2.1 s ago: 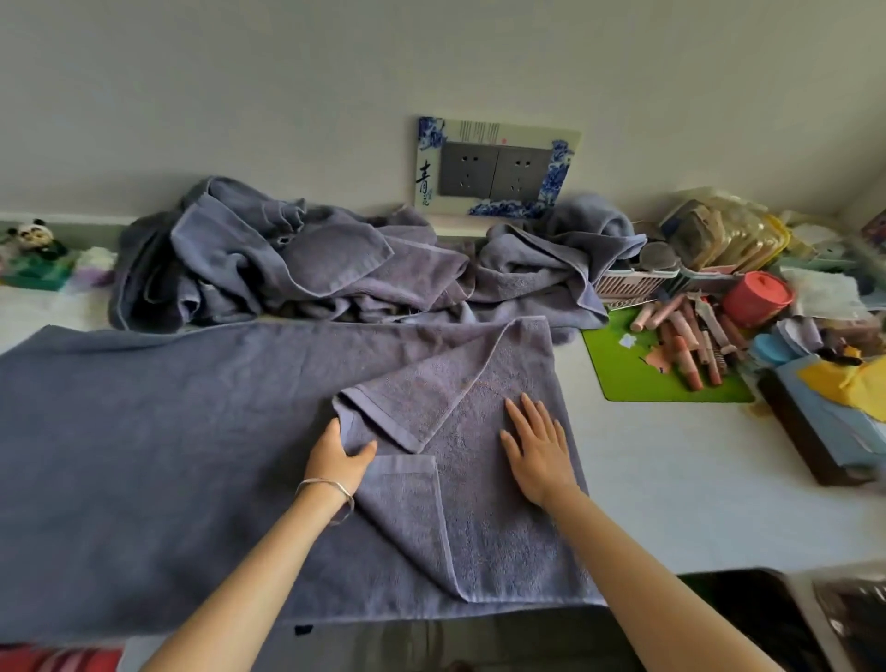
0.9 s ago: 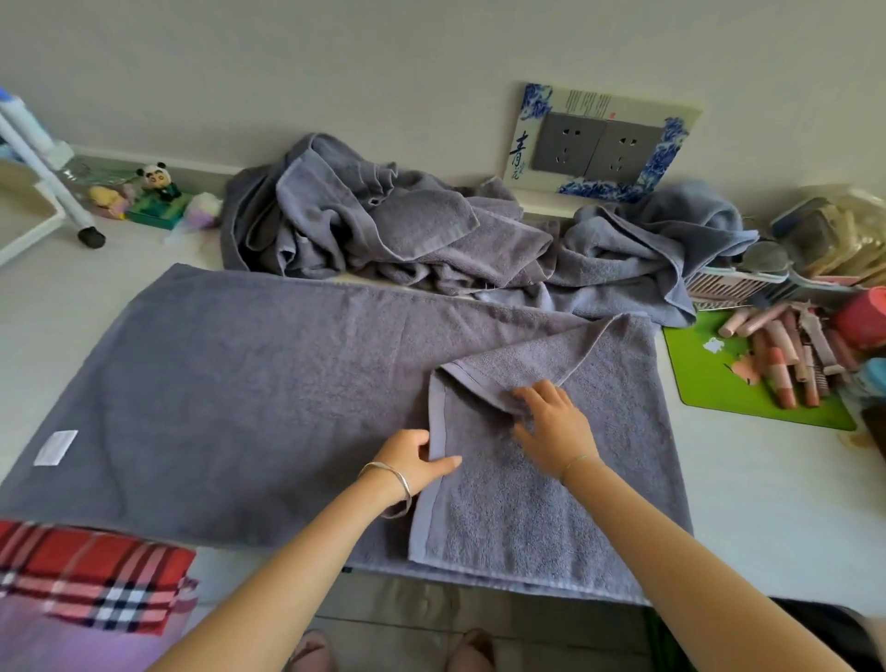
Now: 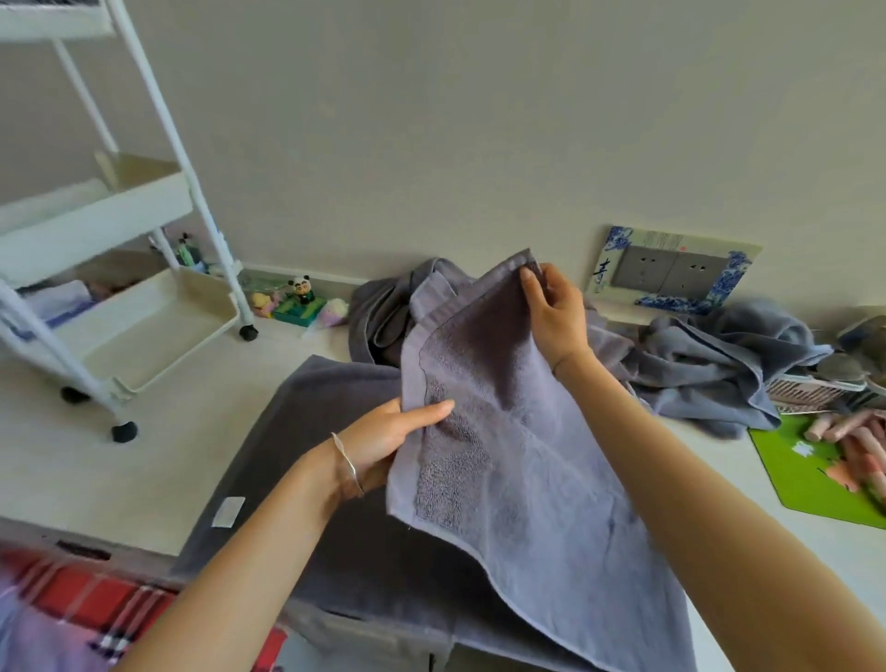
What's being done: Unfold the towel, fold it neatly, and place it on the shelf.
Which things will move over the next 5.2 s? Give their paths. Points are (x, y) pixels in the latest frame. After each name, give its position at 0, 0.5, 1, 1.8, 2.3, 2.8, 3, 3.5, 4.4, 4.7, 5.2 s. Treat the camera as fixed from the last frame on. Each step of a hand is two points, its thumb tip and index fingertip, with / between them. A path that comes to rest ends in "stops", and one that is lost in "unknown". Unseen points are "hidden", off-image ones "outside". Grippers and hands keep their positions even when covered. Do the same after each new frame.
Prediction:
grey-purple towel: (464, 485) (352, 460) (344, 452) (347, 445) (405, 473) (431, 483) (421, 477) (389, 462) (389, 482) (386, 476) (393, 476)
left hand: (454, 408)/(472, 410) (244, 415)/(266, 420) (216, 453)/(237, 450) (233, 450)/(236, 432) (334, 430)/(330, 423) (321, 383)/(305, 394) (309, 372)/(309, 373) (291, 368)/(306, 380) (293, 410)/(290, 409) (279, 403)/(277, 403) (265, 451)/(242, 462)
right hand: (524, 273)/(530, 295) (328, 277)/(335, 297) (299, 314)/(302, 321) (282, 363)/(289, 354) (357, 423)/(364, 396) (400, 386)/(411, 385) (398, 376)/(403, 374) (328, 351)/(335, 349) (332, 373)/(344, 368) (315, 360)/(324, 345) (303, 406)/(314, 383)

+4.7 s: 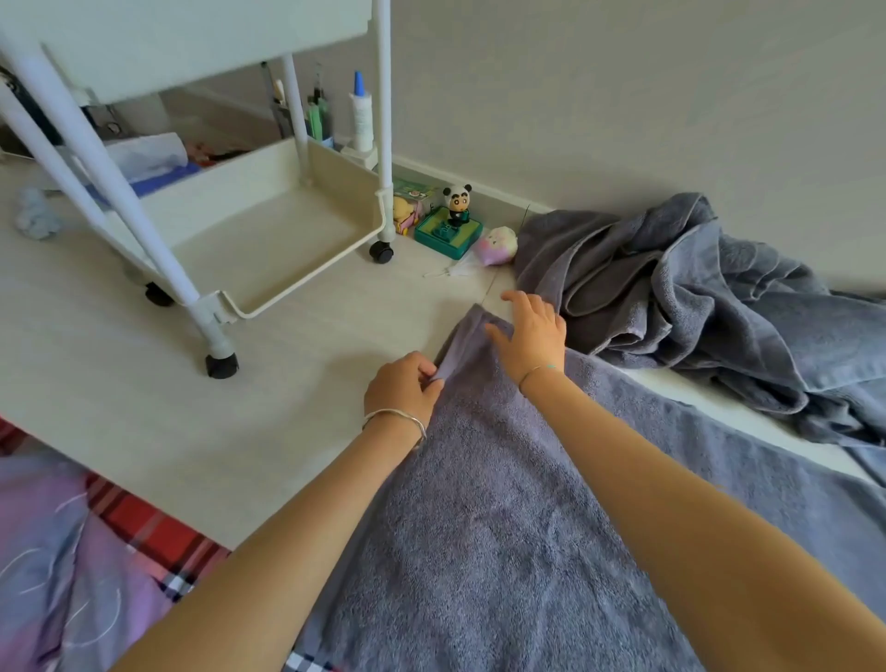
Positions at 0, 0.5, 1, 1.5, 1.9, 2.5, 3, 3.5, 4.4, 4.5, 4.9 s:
grey-purple towel: (588, 527) (623, 547) (660, 611) (648, 597) (633, 581) (618, 585) (623, 576) (695, 571) (768, 612) (780, 617) (825, 658)
left hand: (439, 374)/(435, 373) (425, 449)/(397, 463) (358, 492)/(344, 505) (529, 516)/(524, 461) (537, 509)/(519, 453) (677, 503)/(656, 444) (785, 531)/(744, 460) (857, 519)/(830, 461) outside outside outside/(781, 635)
right hand: (491, 321)/(503, 301) (475, 388)/(486, 354) (477, 539)/(488, 468) (579, 582)/(589, 511) (788, 654)/(822, 609) (812, 544)/(817, 498) outside outside outside outside outside

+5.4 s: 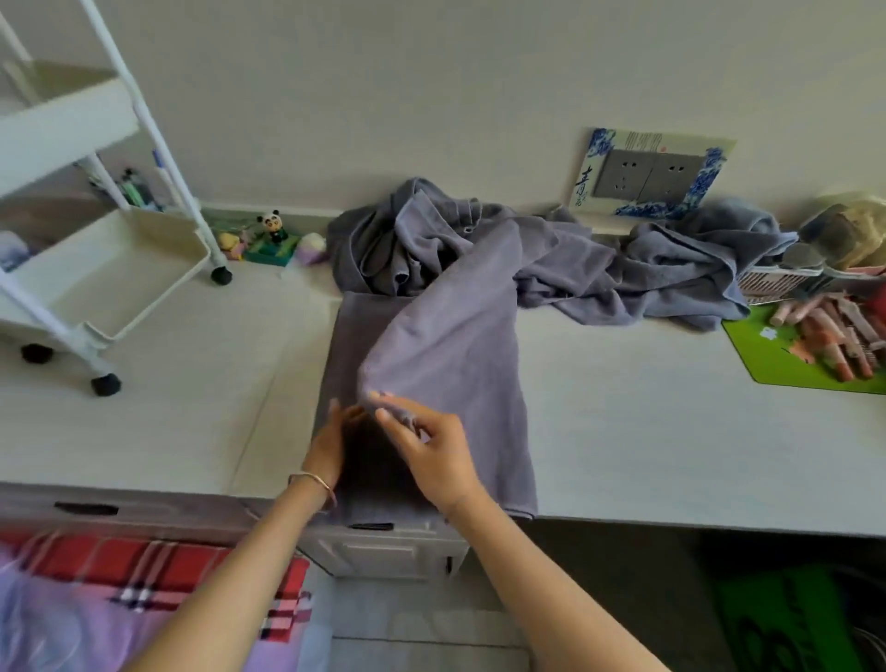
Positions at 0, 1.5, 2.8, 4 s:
grey-purple towel: (436, 388) (465, 443) (479, 425) (483, 402)
left hand: (340, 393)/(369, 399) (406, 384)/(395, 350) (375, 349)/(367, 351) (366, 419)/(361, 431)
right hand: (381, 417)/(370, 401) (525, 370)/(527, 345) (573, 348)/(586, 346) (599, 427)/(606, 443)

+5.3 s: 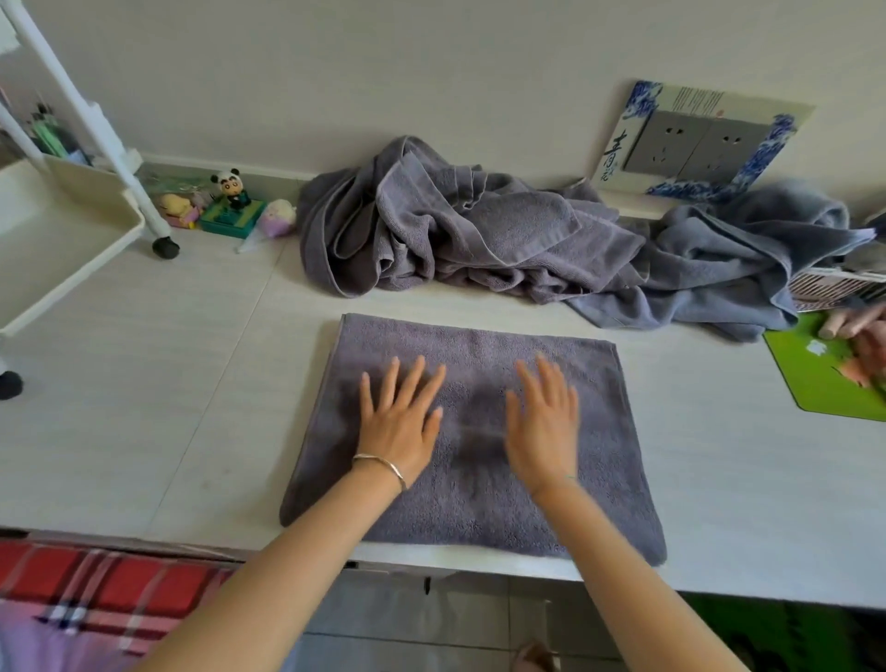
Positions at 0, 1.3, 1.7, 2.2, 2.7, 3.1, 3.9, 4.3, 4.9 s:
grey-purple towel: (473, 436) (474, 441) (483, 449) (489, 438) (494, 429) (508, 433) (520, 469) (528, 469) (529, 455)
left hand: (439, 408)/(439, 370) (395, 498)/(383, 454) (385, 482)/(386, 462) (441, 539)/(451, 486) (415, 595)/(433, 456) (393, 489)/(415, 467) (438, 427)/(416, 429) (427, 413)/(418, 411) (436, 433)/(436, 422)
right hand: (513, 390)/(521, 365) (576, 512)/(585, 468) (406, 531)/(413, 469) (517, 516)/(513, 445) (435, 619)/(442, 512) (495, 536)/(494, 535) (624, 444)/(619, 456) (639, 490)/(631, 501) (642, 487)/(632, 486)

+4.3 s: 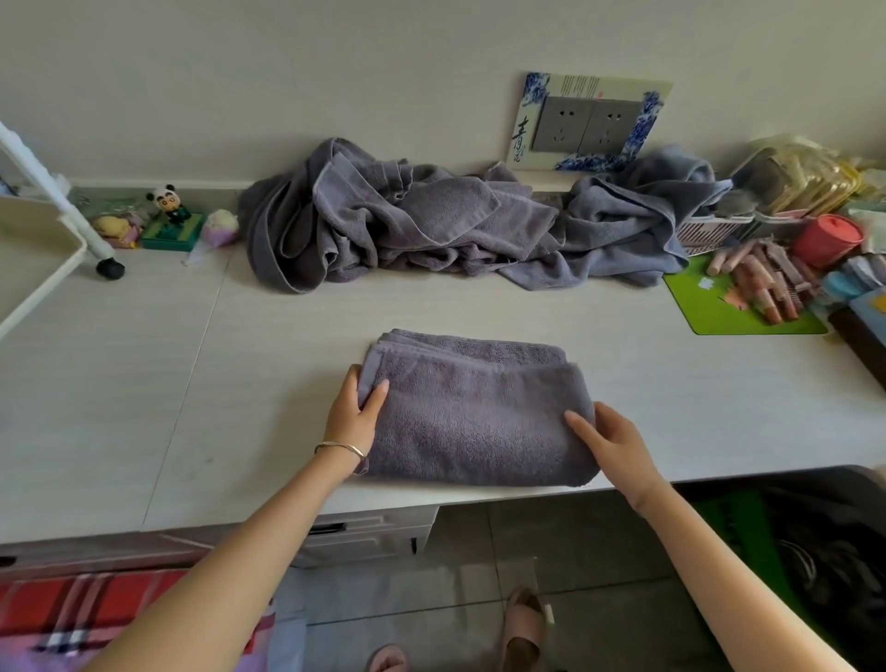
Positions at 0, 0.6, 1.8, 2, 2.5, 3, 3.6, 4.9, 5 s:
grey-purple towel: (478, 410) (477, 398) (478, 406) (476, 408) (481, 409) (462, 385) (196, 20) hidden hidden
left hand: (387, 378)/(379, 378) (397, 392)/(395, 384) (460, 402)/(458, 364) (462, 403)/(453, 359) (400, 392)/(360, 386) (389, 364)/(383, 379) outside unknown
right hand: (566, 409)/(564, 422) (569, 407)/(562, 409) (483, 418)/(488, 377) (553, 428)/(563, 389) (557, 415)/(580, 432) (548, 373)/(550, 370) outside/(355, 8) unknown

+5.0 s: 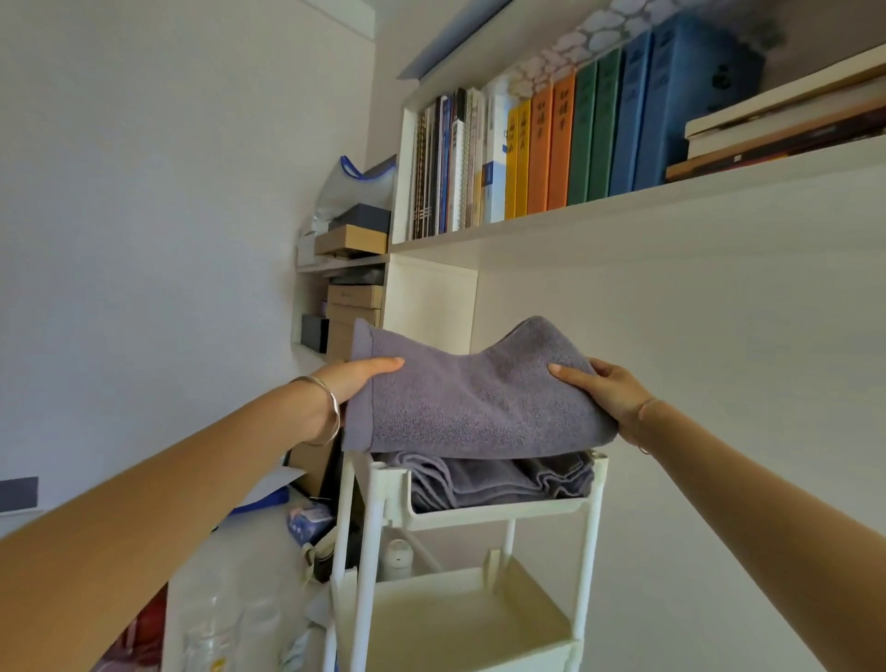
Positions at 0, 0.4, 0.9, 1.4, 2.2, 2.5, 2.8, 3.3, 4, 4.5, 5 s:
grey-purple towel: (478, 396) (480, 414) (459, 418) (463, 417) (494, 417) hidden hidden hidden hidden hidden hidden
left hand: (408, 363)/(396, 379) (412, 392)/(363, 375) (452, 408)/(448, 412) (476, 420)/(473, 402) outside outside outside outside unknown
right hand: (546, 369)/(552, 366) (541, 393)/(560, 378) (526, 407)/(513, 418) (560, 424)/(537, 422) outside unknown

